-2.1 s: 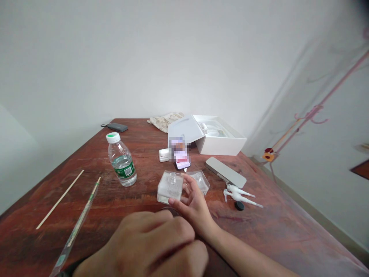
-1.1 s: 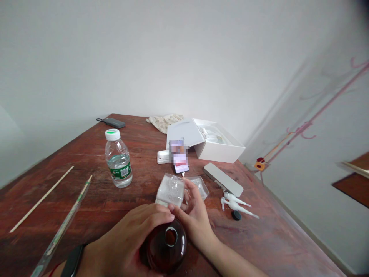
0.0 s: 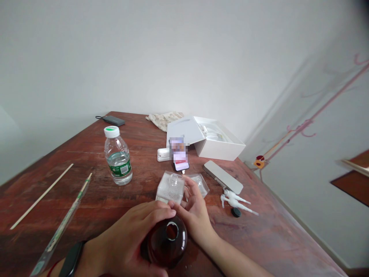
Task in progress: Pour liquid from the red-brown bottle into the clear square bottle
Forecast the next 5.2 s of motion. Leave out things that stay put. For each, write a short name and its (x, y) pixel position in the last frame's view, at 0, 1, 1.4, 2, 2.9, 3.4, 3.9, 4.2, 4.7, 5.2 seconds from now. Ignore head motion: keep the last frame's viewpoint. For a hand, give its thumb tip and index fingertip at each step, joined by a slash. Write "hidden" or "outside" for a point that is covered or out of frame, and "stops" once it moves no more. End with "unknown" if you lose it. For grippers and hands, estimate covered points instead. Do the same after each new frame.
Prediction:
right hand: (169, 204)/(180, 179) (174, 196)/(185, 175) (173, 197)/(184, 175) (172, 199)/(183, 176) (172, 200)/(183, 176) (171, 199)/(182, 177) (172, 199)/(183, 176) stops

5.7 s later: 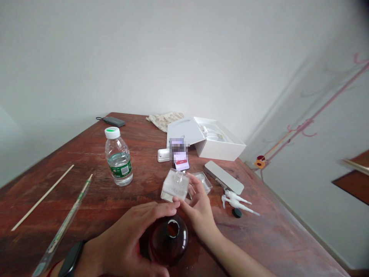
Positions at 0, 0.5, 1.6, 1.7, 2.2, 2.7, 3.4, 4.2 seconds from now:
red-brown bottle with white label: (168, 241) (168, 240) (166, 244) (166, 244) (166, 244) (165, 242) (161, 235) (157, 207)
clear square glass bottle: (175, 186) (175, 186) (175, 187) (175, 187) (177, 187) (185, 189) (209, 181) (204, 194)
left hand: outside/(174, 212) outside/(173, 211) outside/(174, 218) outside/(174, 219) outside/(174, 216) outside/(175, 215) outside/(172, 218) (163, 244)/(162, 189)
right hand: (175, 197)/(185, 176) (175, 197)/(186, 177) (175, 200)/(186, 177) (174, 200)/(186, 176) (175, 203)/(188, 174) (183, 202)/(194, 174) (210, 189)/(215, 167) (215, 203)/(204, 176)

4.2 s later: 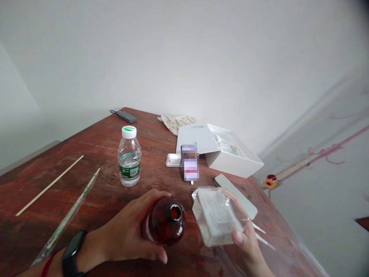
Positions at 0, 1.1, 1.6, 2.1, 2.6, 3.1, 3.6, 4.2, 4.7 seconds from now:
red-brown bottle with white label: (165, 222) (166, 230) (165, 221) (169, 224) (167, 224) (169, 226) (169, 228) (168, 217) (170, 220)
clear square glass bottle: (218, 216) (218, 221) (212, 220) (210, 218) (210, 215) (213, 213) (214, 215) (214, 217) (217, 219)
left hand: (171, 273)/(172, 201) outside/(171, 206) (169, 264)/(172, 203) (175, 270)/(178, 203) (172, 264)/(179, 207) (174, 269)/(181, 216) outside/(183, 206) (171, 247)/(172, 196) (170, 249)/(175, 204)
right hand: (234, 233)/(217, 193) (231, 247)/(220, 198) (220, 245)/(215, 198) (212, 236)/(215, 197) (214, 232)/(215, 195) (221, 225)/(220, 193) (230, 225)/(215, 190) (232, 226)/(216, 194) (235, 225)/(216, 193)

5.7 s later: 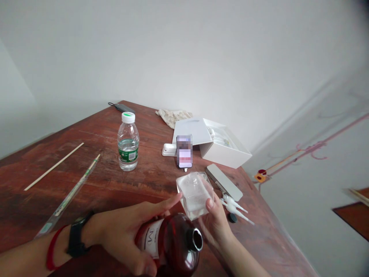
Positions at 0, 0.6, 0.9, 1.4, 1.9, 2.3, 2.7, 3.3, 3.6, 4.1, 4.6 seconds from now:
red-brown bottle with white label: (170, 243) (171, 243) (169, 240) (167, 204) (164, 195) (164, 193) stops
clear square glass bottle: (195, 195) (195, 195) (197, 195) (205, 190) (206, 192) (206, 192) (205, 192) (204, 191) stops
left hand: outside/(180, 190) outside/(183, 196) outside/(182, 193) (164, 239)/(180, 195) (164, 219)/(174, 182) (164, 214)/(174, 180) (163, 214)/(172, 179) (165, 211)/(169, 174) (165, 208)/(168, 174) stops
right hand: (207, 201)/(196, 179) (197, 211)/(194, 176) (198, 212)/(196, 175) (212, 202)/(211, 174) (214, 202)/(207, 172) (213, 202)/(206, 173) (212, 202)/(205, 173) (207, 202)/(205, 172) (203, 203)/(205, 173) (202, 203)/(207, 170) (201, 203)/(205, 174)

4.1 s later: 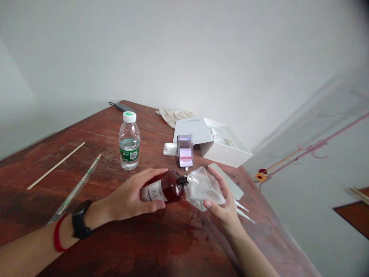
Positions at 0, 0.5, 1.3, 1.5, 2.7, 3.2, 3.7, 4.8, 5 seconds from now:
left hand: (165, 206)/(169, 173) (164, 205)/(168, 174) (163, 206)/(168, 176) (162, 207)/(168, 176) (162, 208)/(169, 178) (163, 207)/(170, 178) (163, 207)/(170, 178) (163, 215)/(169, 179) (163, 215)/(169, 180)

